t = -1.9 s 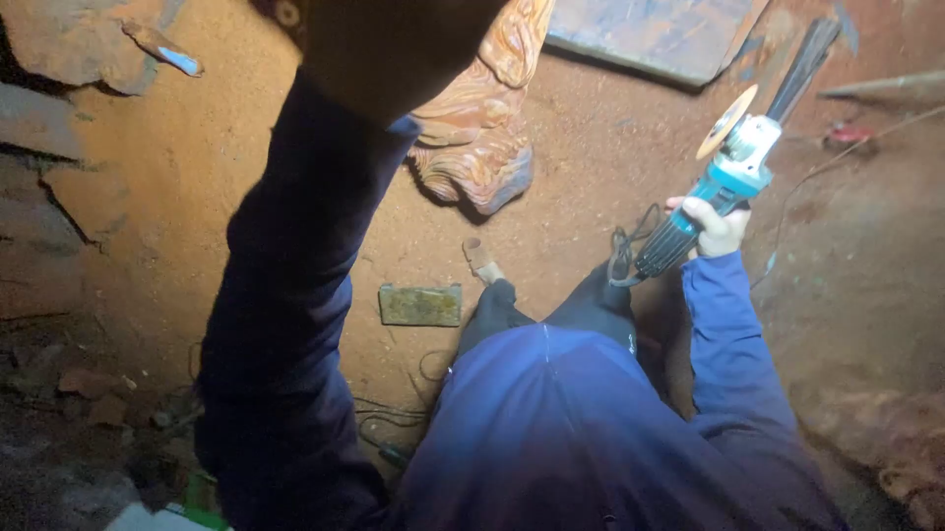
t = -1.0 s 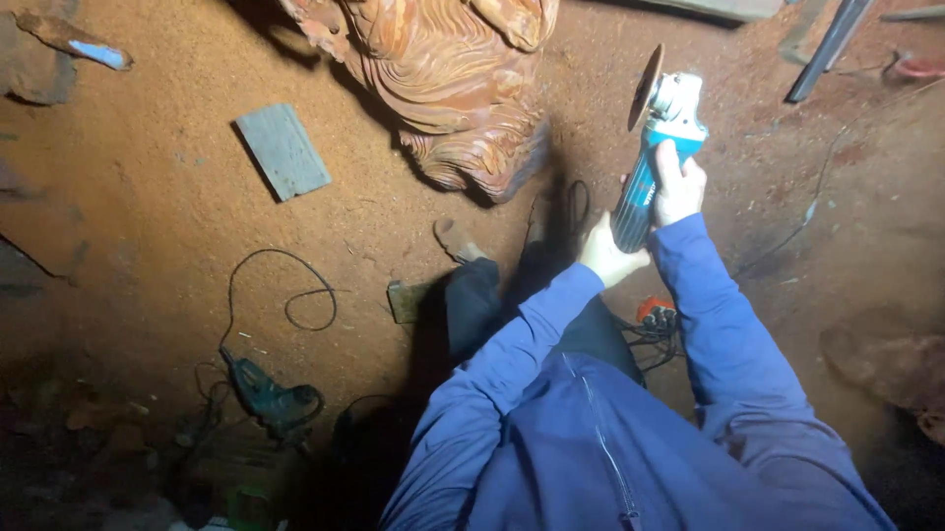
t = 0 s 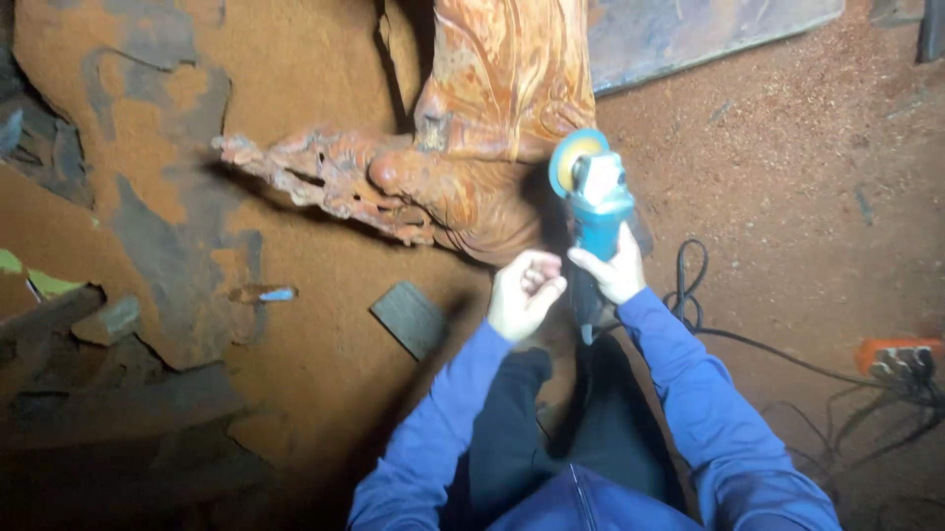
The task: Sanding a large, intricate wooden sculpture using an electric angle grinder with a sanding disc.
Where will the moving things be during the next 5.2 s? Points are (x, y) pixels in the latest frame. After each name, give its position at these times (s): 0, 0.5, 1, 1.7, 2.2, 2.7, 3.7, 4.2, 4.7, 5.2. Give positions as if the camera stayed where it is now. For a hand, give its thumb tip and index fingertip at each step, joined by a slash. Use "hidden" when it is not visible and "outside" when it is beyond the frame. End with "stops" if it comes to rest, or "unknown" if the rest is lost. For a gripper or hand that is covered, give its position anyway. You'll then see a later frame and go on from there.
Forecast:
teal angle grinder with sanding disc: (598, 224) (453, 66) (450, 61) (438, 51) (458, 31) (473, 25) (402, 46) (412, 48) (444, 49) (449, 52)
left hand: (568, 291)/(559, 270) (495, 175)/(478, 133) (488, 158)/(467, 104) (488, 161)/(482, 119) (505, 148)/(499, 127) (505, 130)/(508, 131) (379, 49)/(399, 36) (399, 58)/(414, 47) (449, 63)/(449, 53) (457, 65)/(456, 49)
right hand: (570, 254)/(594, 219) (431, 95)/(472, 53) (426, 83)/(462, 52) (413, 82)/(450, 54) (430, 63)/(465, 36) (446, 44)/(482, 38) (394, 80)/(426, 33) (411, 84)/(435, 33) (436, 82)/(453, 28) (445, 84)/(466, 46)

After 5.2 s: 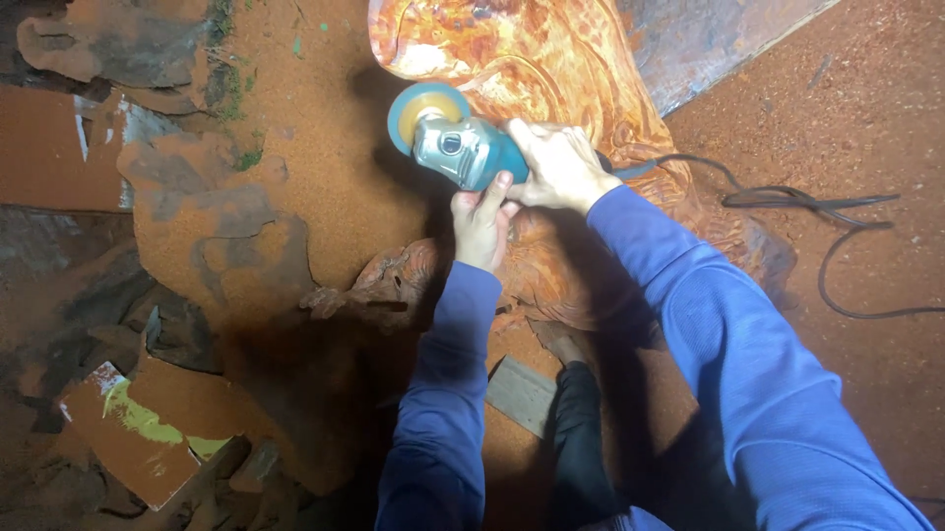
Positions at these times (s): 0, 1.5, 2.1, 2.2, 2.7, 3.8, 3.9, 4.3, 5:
teal angle grinder with sanding disc: (499, 156) (525, 118) (546, 124) (549, 124) (532, 129) (554, 115) (559, 121) (524, 146) (482, 158)
left hand: (513, 168)/(505, 150) (541, 171)/(535, 154) (572, 179)/(532, 125) (572, 184)/(531, 128) (551, 199)/(514, 140) (564, 182)/(527, 134) (569, 186)/(538, 137) (518, 163)/(519, 164) (506, 162)/(499, 163)
right hand: (504, 188)/(514, 142) (500, 131)/(520, 119) (520, 137)/(533, 125) (524, 141)/(534, 129) (511, 153)/(534, 120) (516, 140)/(545, 115) (525, 144)/(557, 118) (505, 173)/(534, 150) (495, 180)/(501, 135)

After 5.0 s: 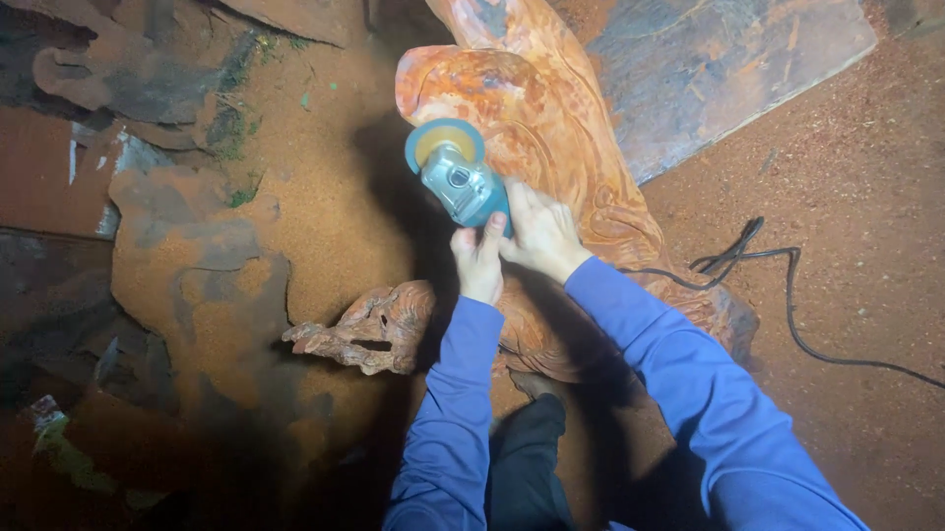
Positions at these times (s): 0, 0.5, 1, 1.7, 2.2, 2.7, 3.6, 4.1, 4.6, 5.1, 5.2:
teal angle grinder with sanding disc: (484, 202) (481, 193) (536, 199) (529, 187) (543, 183) (547, 185) (537, 170) (546, 158) (526, 189) (540, 191) (567, 195)
left hand: (507, 207)/(499, 209) (498, 203)/(483, 181) (571, 211)/(553, 208) (557, 198)/(540, 203) (552, 193)/(546, 207) (557, 184)/(552, 186) (542, 210)/(526, 183) (554, 231)/(543, 178) (523, 223)/(519, 208) (539, 220)/(534, 211) (559, 224)/(555, 219)
right hand: (495, 223)/(502, 184) (492, 217)/(494, 170) (544, 222)/(549, 183) (533, 215)/(544, 182) (535, 207)/(552, 187) (536, 208)/(548, 174) (518, 195)/(539, 163) (528, 179)/(549, 165) (507, 215)/(536, 185) (523, 211)/(554, 192) (544, 216)/(573, 203)

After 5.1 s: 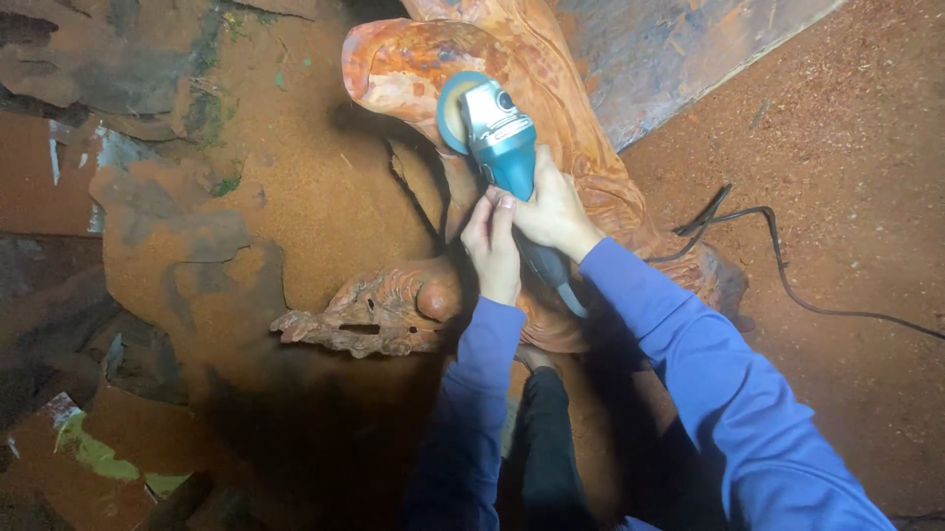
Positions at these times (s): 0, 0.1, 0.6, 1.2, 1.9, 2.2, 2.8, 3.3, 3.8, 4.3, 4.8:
teal angle grinder with sanding disc: (509, 167) (538, 170) (540, 200) (607, 238) (470, 203) (464, 200) (510, 199) (515, 206) (532, 188) (539, 147) (563, 134)
left hand: (511, 197)/(506, 188) (531, 200)/(528, 194) (532, 205)/(530, 220) (613, 248)/(603, 252) (479, 209)/(477, 201) (459, 203)/(462, 190) (531, 206)/(521, 201) (538, 205)/(526, 203) (560, 194)/(544, 194) (560, 166)/(553, 167) (585, 143)/(574, 142)
right hand: (492, 189)/(524, 167) (515, 193)/(546, 177) (526, 215)/(547, 203) (591, 261)/(613, 232) (485, 242)/(495, 196) (484, 240)/(489, 194) (523, 240)/(528, 193) (535, 242)/(532, 196) (542, 224)/(556, 191) (553, 191)/(563, 160) (563, 168)/(580, 144)

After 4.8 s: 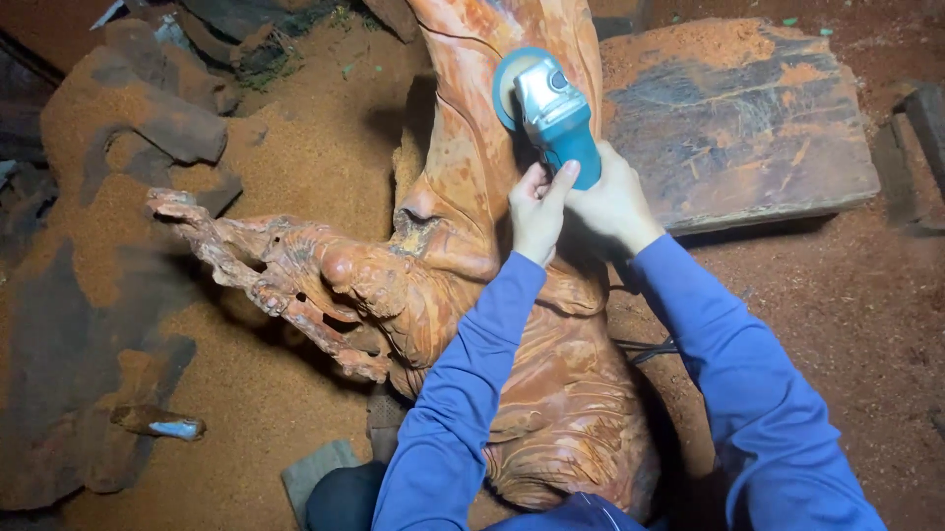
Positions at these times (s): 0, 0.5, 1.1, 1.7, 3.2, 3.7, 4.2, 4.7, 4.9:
teal angle grinder with sanding disc: (567, 143) (557, 162) (566, 194) (567, 203) (456, 170) (461, 161) (483, 181) (506, 203) (484, 213)
left hand: (584, 157)/(574, 160) (566, 177)/(559, 185) (579, 209)/(560, 220) (577, 220)/(566, 226) (455, 163)/(450, 173) (457, 166)/(453, 173) (480, 195)/(481, 212) (511, 212)/(510, 218) (487, 225)/(488, 229)
right hand: (552, 177)/(578, 171) (543, 193)/(568, 186) (544, 225)/(575, 212) (556, 232)/(582, 217) (462, 221)/(492, 193) (472, 215)/(498, 188) (489, 234)/(511, 208) (505, 253)/(530, 227) (484, 262)/(513, 236)

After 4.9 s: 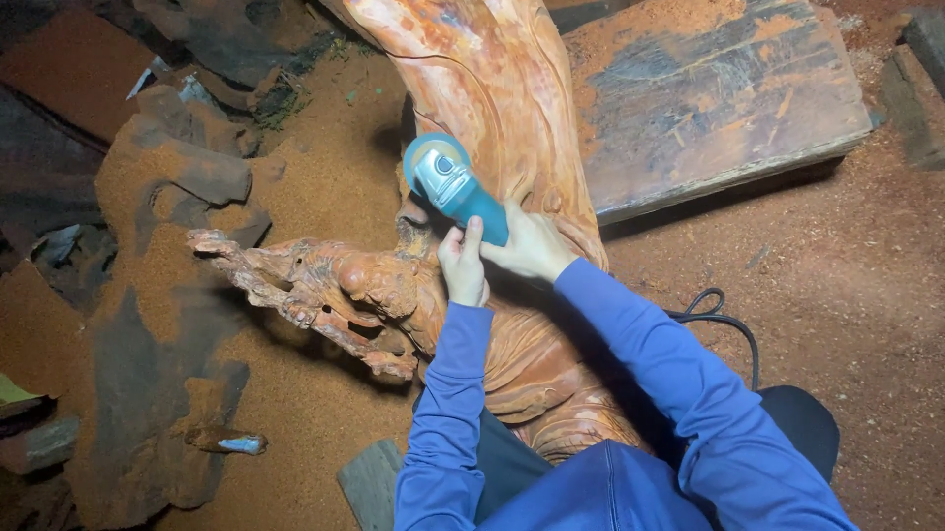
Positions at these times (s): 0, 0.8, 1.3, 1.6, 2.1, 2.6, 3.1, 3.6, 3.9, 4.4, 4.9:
teal angle grinder with sanding disc: (472, 207) (500, 188) (528, 182) (573, 186) (614, 221) (522, 229) (520, 228) (508, 223) (507, 223) (501, 230) (464, 211)
left hand: (477, 217)/(480, 221) (511, 199)/(501, 202) (524, 210)/(504, 193) (557, 261)/(547, 242) (562, 334)/(568, 318) (526, 232)/(527, 243) (527, 237)/(531, 247) (518, 234)/(529, 247) (521, 226)/(526, 241) (506, 228)/(505, 243) (468, 210)/(468, 228)
right hand: (476, 251)/(503, 224) (486, 230)/(501, 203) (506, 213)/(519, 201) (550, 224)/(573, 205) (587, 256)/(620, 220) (532, 269)/(550, 230) (532, 267)/(545, 228) (521, 263)/(536, 228) (519, 270)/(523, 214) (513, 274)/(524, 222) (479, 266)/(501, 225)

